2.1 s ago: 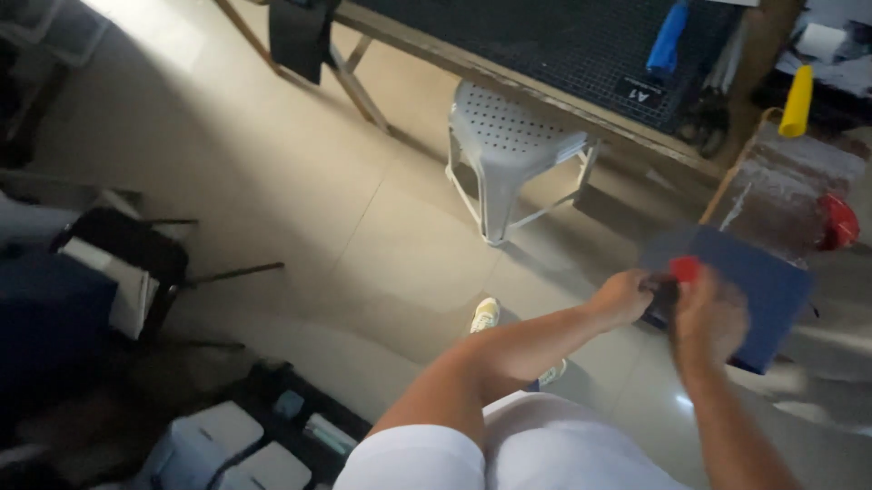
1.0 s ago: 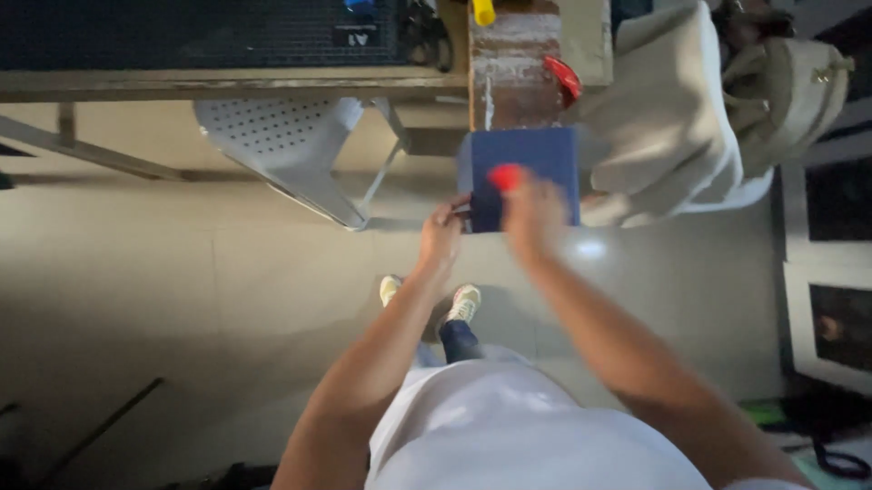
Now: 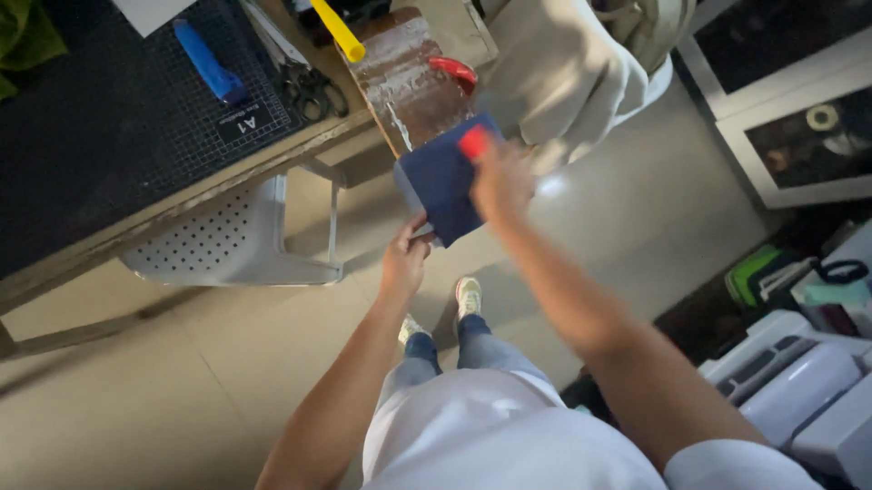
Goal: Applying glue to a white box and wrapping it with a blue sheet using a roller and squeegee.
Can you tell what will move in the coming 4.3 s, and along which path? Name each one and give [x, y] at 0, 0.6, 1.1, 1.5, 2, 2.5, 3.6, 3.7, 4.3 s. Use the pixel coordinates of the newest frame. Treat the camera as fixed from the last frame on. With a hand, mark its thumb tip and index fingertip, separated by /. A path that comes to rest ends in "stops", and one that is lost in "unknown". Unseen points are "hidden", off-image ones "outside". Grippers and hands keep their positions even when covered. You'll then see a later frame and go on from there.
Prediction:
blue-wrapped box: [454, 181] [467, 169] [462, 174] [466, 171] [466, 177] [471, 173] [464, 173] [472, 169] [469, 165]
red squeegee: [476, 144] [427, 171] [511, 182] [528, 178] [565, 183] [465, 218] [529, 180] [449, 218] [528, 197]
left hand: [426, 245]/[428, 213] [423, 245]/[425, 211] [426, 241]/[427, 211] [425, 240]/[425, 212] [463, 229]/[447, 196] [467, 229]/[448, 188] [467, 232]/[409, 195] [466, 232]/[410, 195] [483, 187]/[494, 173]
right hand: [473, 160]/[480, 138] [441, 187]/[444, 164] [509, 205]/[515, 178] [518, 203]/[530, 183] [560, 194]/[577, 180] [484, 227]/[490, 206] [532, 199]/[535, 183] [477, 226]/[468, 210] [521, 201]/[526, 177]

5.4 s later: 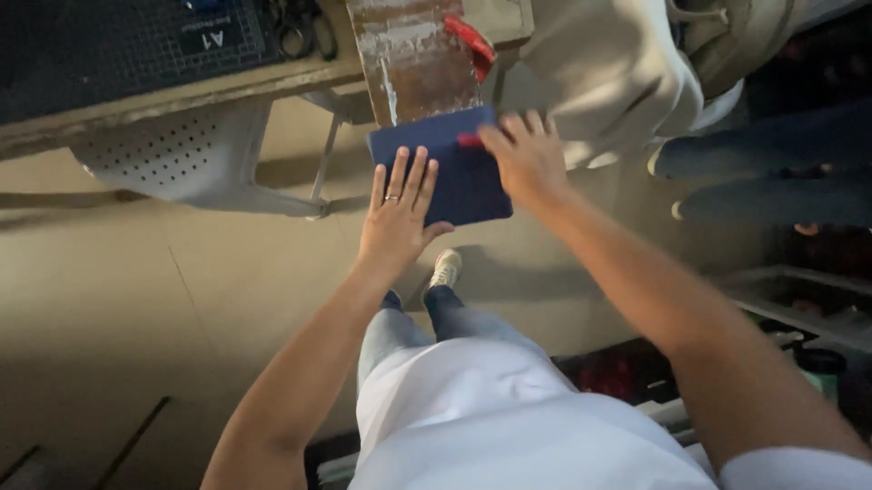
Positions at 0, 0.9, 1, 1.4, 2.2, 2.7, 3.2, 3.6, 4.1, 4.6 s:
red squeegee: [473, 140] [391, 142] [376, 149] [477, 149] [392, 188] [491, 185] [475, 126] [408, 146] [377, 169] [401, 69]
left hand: [451, 229]/[432, 165] [436, 228]/[359, 173] [437, 228]/[360, 174] [444, 228]/[365, 173] [414, 236]/[385, 181] [396, 199]/[384, 186] [413, 193]/[383, 182] [380, 189]/[385, 187] [380, 213]/[384, 186] [385, 232]/[387, 207]
right hand: [494, 144]/[483, 140] [405, 143]/[401, 131] [391, 145]/[386, 135] [488, 150]/[490, 108] [415, 197]/[408, 166] [500, 199]/[496, 173] [488, 136]/[483, 128] [433, 155]/[418, 147] [415, 177]/[390, 168] [419, 78]/[399, 43]

